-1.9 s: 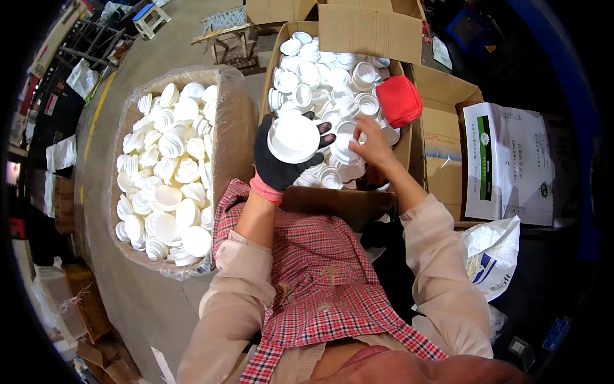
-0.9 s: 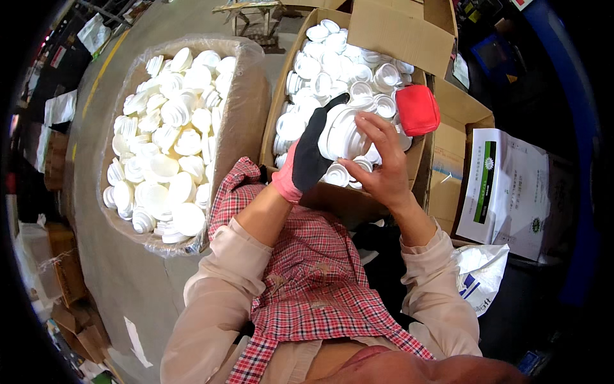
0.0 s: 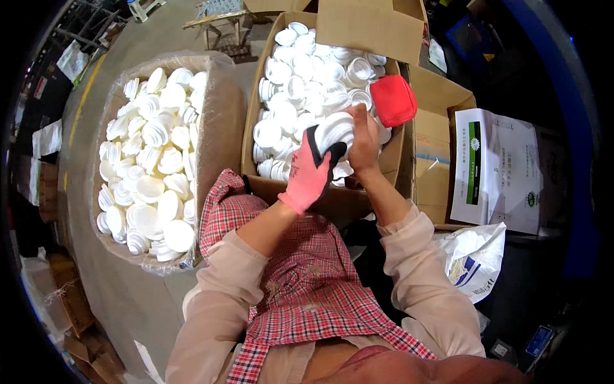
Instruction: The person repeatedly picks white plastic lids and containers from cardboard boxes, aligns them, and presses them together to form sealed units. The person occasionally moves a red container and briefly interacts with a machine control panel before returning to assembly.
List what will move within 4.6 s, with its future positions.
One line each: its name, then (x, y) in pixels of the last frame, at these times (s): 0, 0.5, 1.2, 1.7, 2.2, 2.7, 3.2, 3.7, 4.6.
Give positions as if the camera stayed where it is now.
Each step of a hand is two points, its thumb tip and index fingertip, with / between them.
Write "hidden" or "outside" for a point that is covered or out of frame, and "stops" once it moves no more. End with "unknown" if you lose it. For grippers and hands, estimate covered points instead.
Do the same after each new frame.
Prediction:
cream round plastic lid: (328, 131) (314, 129) (310, 154) (306, 133) (315, 132) hidden hidden hidden hidden
white stepped plastic container: (338, 133) (318, 130) (314, 155) (306, 133) (319, 132) (334, 161) (168, 155) hidden hidden
brown cloth: (354, 181) (354, 181) (356, 181) (357, 181) (339, 149) (343, 156) (358, 167) stops
left hand: (328, 153)/(313, 126) (302, 120)/(322, 114) (303, 139)/(318, 134) (292, 126)/(303, 120) (309, 127)/(319, 123) (349, 178)/(336, 145) (177, 151)/(150, 146) (150, 137)/(134, 125) (199, 175)/(189, 155)
right hand: (362, 105)/(342, 115) (335, 156)/(334, 112) (318, 187)/(324, 130) (355, 181)/(358, 169) (342, 150)/(343, 133) (341, 159)/(344, 148) (380, 159)/(373, 143) (394, 183)/(392, 174) (413, 209)/(413, 204)

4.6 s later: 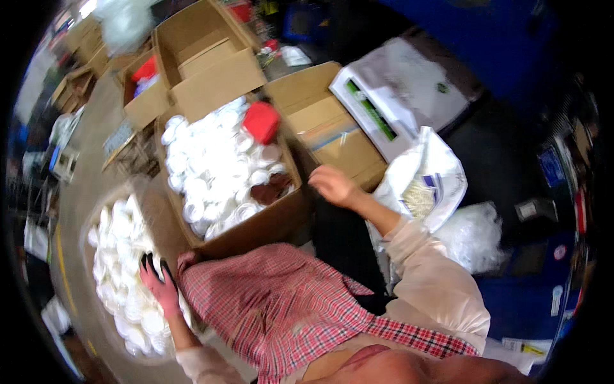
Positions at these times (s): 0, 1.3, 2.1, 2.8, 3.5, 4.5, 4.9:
left hand: (162, 266)/(149, 257) (310, 126)/(316, 121) (322, 114)/(321, 117) (312, 114)/(309, 121) (271, 126)/(269, 135) (185, 250)/(192, 256) (184, 235)/(189, 243)

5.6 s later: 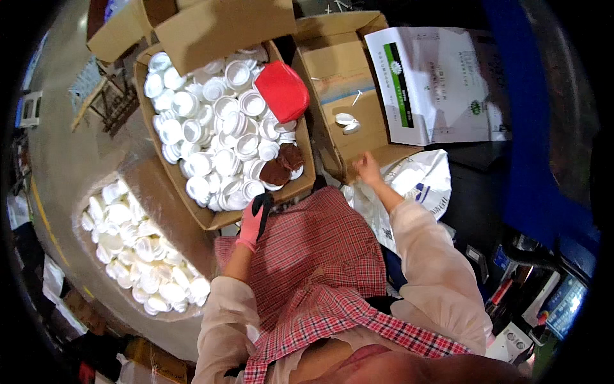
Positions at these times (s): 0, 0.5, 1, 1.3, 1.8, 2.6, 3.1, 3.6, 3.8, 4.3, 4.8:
brown cloth: (281, 165) (281, 165) (281, 165) (281, 165) (281, 165) (281, 165) (281, 165) (281, 165) (275, 164) (268, 164) (277, 200)
cream round plastic lid: (351, 128) (333, 144) (290, 182) (268, 210) (267, 189) (235, 185) (256, 220) (222, 204) (229, 194) (236, 188) (239, 194)
cream round plastic lid: (343, 119) (353, 121) (306, 135) (257, 152) (253, 147) hidden hidden hidden hidden hidden hidden
left hand: (264, 204)/(266, 199) (276, 204)/(274, 192) (287, 207)/(291, 187) (267, 214)/(244, 182) (272, 193)/(262, 172) (235, 190)/(224, 175) (256, 224)/(249, 210) (225, 204)/(218, 186) (215, 196)/(222, 170) (227, 185)/(234, 164) (255, 190)/(236, 177)
right hand: (355, 164)/(360, 156) (349, 129)/(355, 128) (315, 175)/(320, 169) (289, 193)/(284, 180) (271, 171)/(273, 165) (406, 152)/(402, 145) (295, 238)/(292, 216) (265, 190)/(261, 177) (279, 165)/(280, 148) (272, 163)/(275, 152) (263, 195)/(260, 188)

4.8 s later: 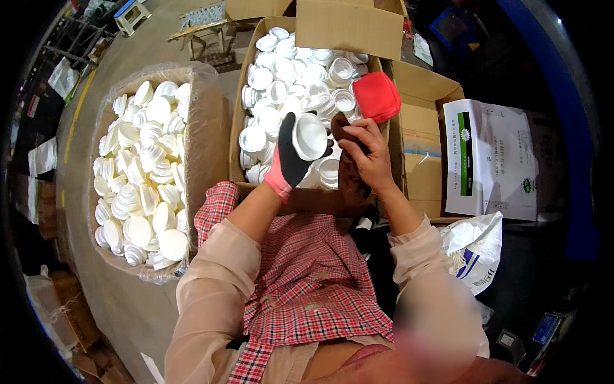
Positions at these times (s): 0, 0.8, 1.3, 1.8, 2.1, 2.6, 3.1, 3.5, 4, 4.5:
brown cloth: (349, 161) (332, 159) (342, 161) (349, 163) (352, 163) (351, 131) (331, 137) (330, 178) stops
cream round plastic lid: (309, 136) (294, 127) (255, 133) (268, 121) (289, 125) (317, 134) (295, 126) (276, 119) (263, 118) (302, 125)
white stepped plastic container: hidden hidden hidden hidden hidden hidden hidden hidden (323, 109) (349, 120)
left hand: (325, 146)/(313, 122) (294, 133)/(286, 111) (242, 126)/(252, 118) (274, 126)/(269, 101) (264, 106)/(294, 102) (311, 121)/(320, 113) (323, 139)/(337, 135) (240, 105)/(282, 100) (233, 105)/(273, 94) (321, 138)/(306, 106)
right hand: (337, 147)/(339, 135) (327, 156)/(331, 149) (295, 123)/(289, 113) (290, 144)/(287, 135) (342, 177)/(347, 160) (360, 147)/(358, 129) (336, 161)/(333, 137) (338, 150)/(341, 135) (328, 120)/(328, 112) (342, 148)/(353, 107)

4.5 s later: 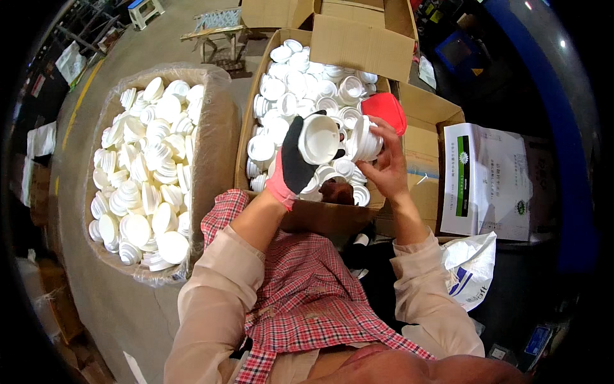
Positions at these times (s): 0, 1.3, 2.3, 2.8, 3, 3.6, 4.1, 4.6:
cream round plastic lid: (319, 139) (331, 145) (338, 145) (308, 149) (307, 159) (152, 153) hidden hidden
cream round plastic lid: (283, 171) (283, 171) (283, 171) (282, 171) (282, 172) (281, 172) (271, 156) (256, 133)
white stepped plastic container: (365, 139) (345, 149) (341, 145) (311, 149) (310, 158) (155, 152) hidden hidden
left hand: (335, 153)/(324, 122) (345, 156)/(340, 118) (331, 152)/(333, 137) (293, 135)/(309, 131) (300, 144)/(312, 138) (187, 158)/(204, 141) (262, 138)/(266, 132) (219, 126)/(251, 109)
right hand: (355, 164)/(369, 127) (347, 175)/(352, 138) (382, 122)/(355, 126) (318, 178)/(324, 129) (312, 192)/(320, 135) (288, 171)/(294, 157) (276, 177)/(284, 175) (314, 167)/(321, 162)

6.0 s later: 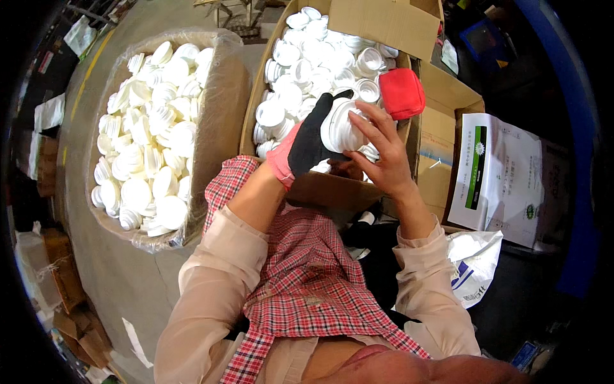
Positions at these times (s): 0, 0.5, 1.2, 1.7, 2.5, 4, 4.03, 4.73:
brown cloth: (345, 169) (345, 169) (345, 169) (341, 162) (341, 134) hidden hidden hidden
cream round plastic lid: (335, 125) (333, 122) (359, 123) (311, 98) hidden hidden hidden hidden
white stepped plastic container: (348, 127) (344, 126) (367, 128) (312, 98) (342, 158) hidden hidden hidden
plastic-lined cardboard box of cream containers: (160, 137) (160, 137) (160, 137) (160, 137) (160, 137) (141, 150) (141, 144) (146, 153)
left hand: (355, 158)/(350, 101) (347, 140)/(345, 101) (353, 132)/(350, 116) (294, 87)/(317, 85) (352, 167)/(344, 134) (122, 225)/(123, 227) (114, 223)/(117, 225) (122, 244)/(122, 243)
right hand: (351, 153)/(351, 115) (347, 153)/(346, 113) (395, 100)/(374, 102) (345, 169)/(352, 155) (349, 145)/(340, 137) (197, 88)/(205, 94) (191, 94)/(201, 98) (192, 59)/(196, 48)

